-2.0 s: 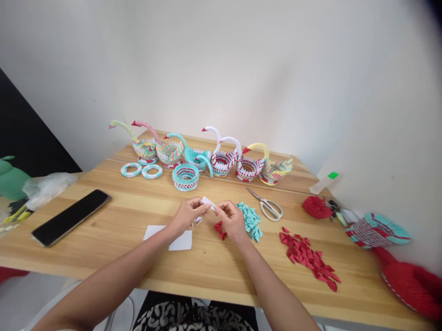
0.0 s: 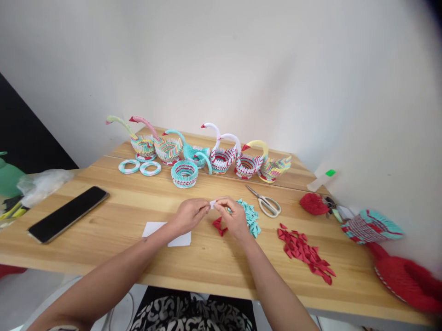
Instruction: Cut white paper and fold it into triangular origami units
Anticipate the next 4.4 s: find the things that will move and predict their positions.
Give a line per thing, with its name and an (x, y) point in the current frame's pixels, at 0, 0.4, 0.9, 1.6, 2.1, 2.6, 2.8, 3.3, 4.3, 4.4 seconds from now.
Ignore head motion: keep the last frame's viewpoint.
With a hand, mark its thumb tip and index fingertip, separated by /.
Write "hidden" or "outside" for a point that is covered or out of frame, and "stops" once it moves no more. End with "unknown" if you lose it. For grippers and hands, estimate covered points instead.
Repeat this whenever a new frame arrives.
left hand: (209, 207)/(207, 216) (209, 209)/(207, 217) (213, 206)/(209, 212) (213, 209)/(209, 216) (209, 201)/(206, 204) (211, 206)/(206, 205) (211, 204)/(206, 205) (209, 208)/(204, 208) unknown

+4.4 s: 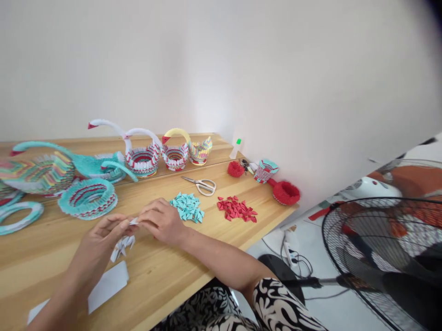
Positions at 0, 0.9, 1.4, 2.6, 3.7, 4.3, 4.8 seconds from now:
right hand: (138, 223)/(136, 221) (145, 217)/(135, 215) (144, 219)/(138, 223) (141, 216)/(144, 216) (142, 217)/(144, 217) (144, 222)/(133, 229) (145, 218)/(140, 221)

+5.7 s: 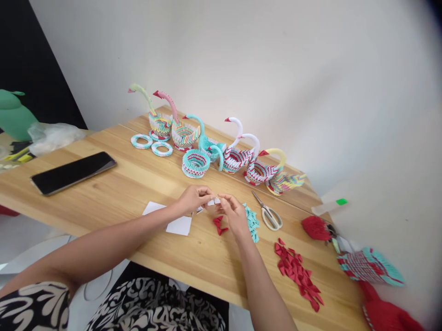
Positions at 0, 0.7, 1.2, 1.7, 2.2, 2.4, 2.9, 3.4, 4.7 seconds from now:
right hand: (222, 200)/(218, 197) (217, 201)/(217, 200) (217, 201)/(217, 204) (219, 202)/(217, 204) (226, 198)/(222, 201) (218, 201)/(219, 205) (219, 200)/(219, 198) (221, 199)/(220, 205) (224, 200)/(219, 206)

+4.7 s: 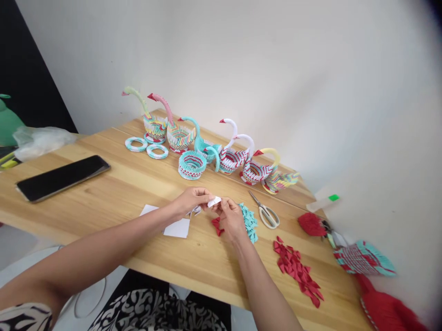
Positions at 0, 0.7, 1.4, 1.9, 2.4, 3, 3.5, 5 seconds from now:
left hand: (217, 197)/(210, 203) (217, 199)/(211, 204) (218, 200)/(212, 204) (219, 205)/(210, 211) stops

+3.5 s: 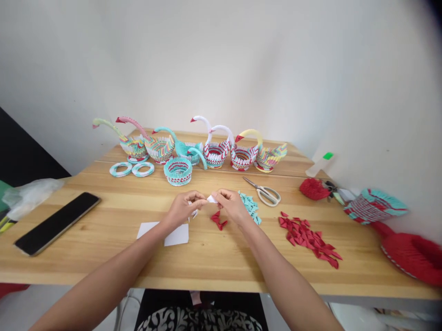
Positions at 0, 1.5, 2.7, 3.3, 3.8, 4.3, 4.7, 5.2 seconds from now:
small white paper piece: (211, 199) (203, 204) (208, 196) stops
right hand: (213, 193)/(217, 204) (210, 204)/(206, 205) (211, 196)/(208, 189) (212, 197)/(215, 205) (213, 196)/(214, 206) (210, 199)/(209, 204) stops

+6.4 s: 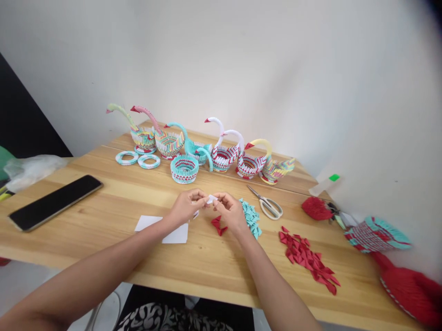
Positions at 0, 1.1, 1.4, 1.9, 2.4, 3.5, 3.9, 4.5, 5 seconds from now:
left hand: (211, 199)/(208, 203) (207, 202)/(211, 201) (207, 202)/(209, 201) (208, 201)/(210, 203) (210, 203)/(211, 202) (206, 202)/(210, 204) (208, 203)/(215, 202) (208, 205)/(217, 198) (211, 200)/(210, 191)

